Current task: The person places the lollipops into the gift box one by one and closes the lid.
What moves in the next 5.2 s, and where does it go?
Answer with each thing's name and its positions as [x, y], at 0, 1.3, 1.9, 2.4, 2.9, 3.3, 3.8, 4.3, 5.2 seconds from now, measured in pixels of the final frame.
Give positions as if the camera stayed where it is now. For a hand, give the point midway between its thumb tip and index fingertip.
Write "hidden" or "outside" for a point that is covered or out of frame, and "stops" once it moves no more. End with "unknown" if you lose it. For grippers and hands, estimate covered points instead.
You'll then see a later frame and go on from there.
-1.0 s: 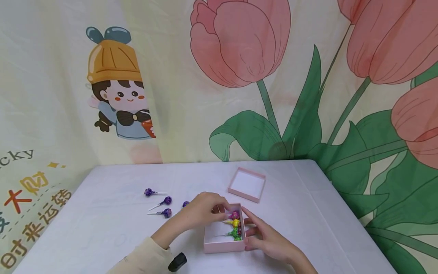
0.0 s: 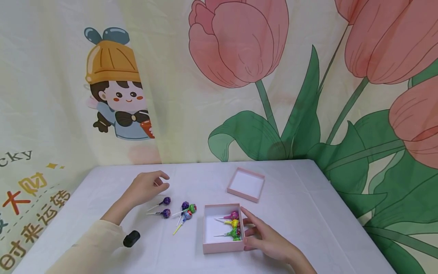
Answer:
purple lollipop: hidden [146, 191] [152, 192] [157, 194] [164, 190] [180, 187] [206, 189] [226, 200] [229, 212]
left hand: [160, 182] [142, 190] [142, 192] [148, 193] [156, 190] [172, 187] [197, 191] [216, 201] [219, 210]

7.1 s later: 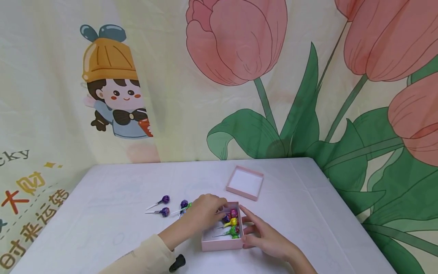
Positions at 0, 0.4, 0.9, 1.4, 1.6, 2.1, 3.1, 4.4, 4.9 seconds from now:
purple lollipop: [166, 199] [166, 199] [166, 199] [166, 199] [166, 199] [166, 199] [165, 199] [176, 193] [179, 196]
left hand: [216, 208] [197, 190] [176, 184] [165, 185] [160, 187] [154, 191] [159, 198] [169, 193] [172, 197]

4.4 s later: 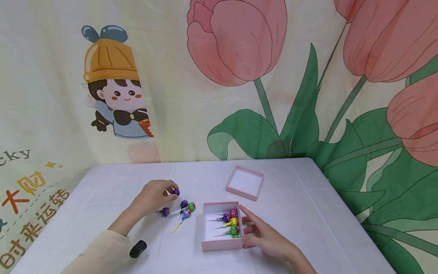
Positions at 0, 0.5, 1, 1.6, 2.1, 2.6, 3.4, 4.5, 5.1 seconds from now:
purple lollipop: [176, 193] [180, 196] [187, 200] [209, 208] [217, 210] [225, 211] [229, 215] [229, 223] [227, 228]
left hand: [169, 193] [172, 197] [179, 200] [201, 207] [208, 208] [215, 209] [219, 214] [219, 222] [218, 223]

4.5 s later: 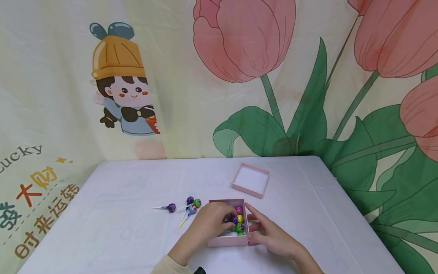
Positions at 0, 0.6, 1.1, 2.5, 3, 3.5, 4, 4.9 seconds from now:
purple lollipop: [172, 208] [172, 208] [172, 208] [172, 208] [172, 208] [172, 207] [178, 202] [220, 213]
left hand: [225, 219] [224, 220] [218, 209] [162, 200] [162, 206] [164, 206] [169, 202] [209, 212]

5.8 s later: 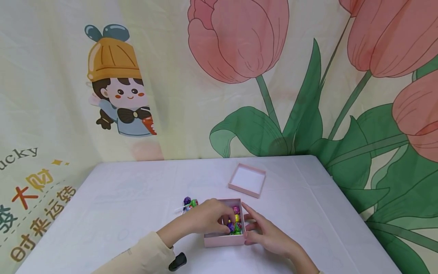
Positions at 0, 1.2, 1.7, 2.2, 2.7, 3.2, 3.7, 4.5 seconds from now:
left hand: [220, 226] [218, 230] [218, 228] [211, 211] [191, 189] [181, 189] [179, 195] [179, 200]

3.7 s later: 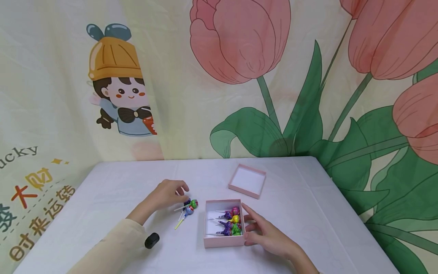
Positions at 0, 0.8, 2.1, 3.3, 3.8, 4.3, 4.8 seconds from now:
purple lollipop: [187, 201] [188, 200] [189, 192] [229, 199] [227, 209] [224, 212] [224, 214]
left hand: [179, 195] [179, 200] [180, 191] [219, 200] [219, 208] [217, 215] [217, 218]

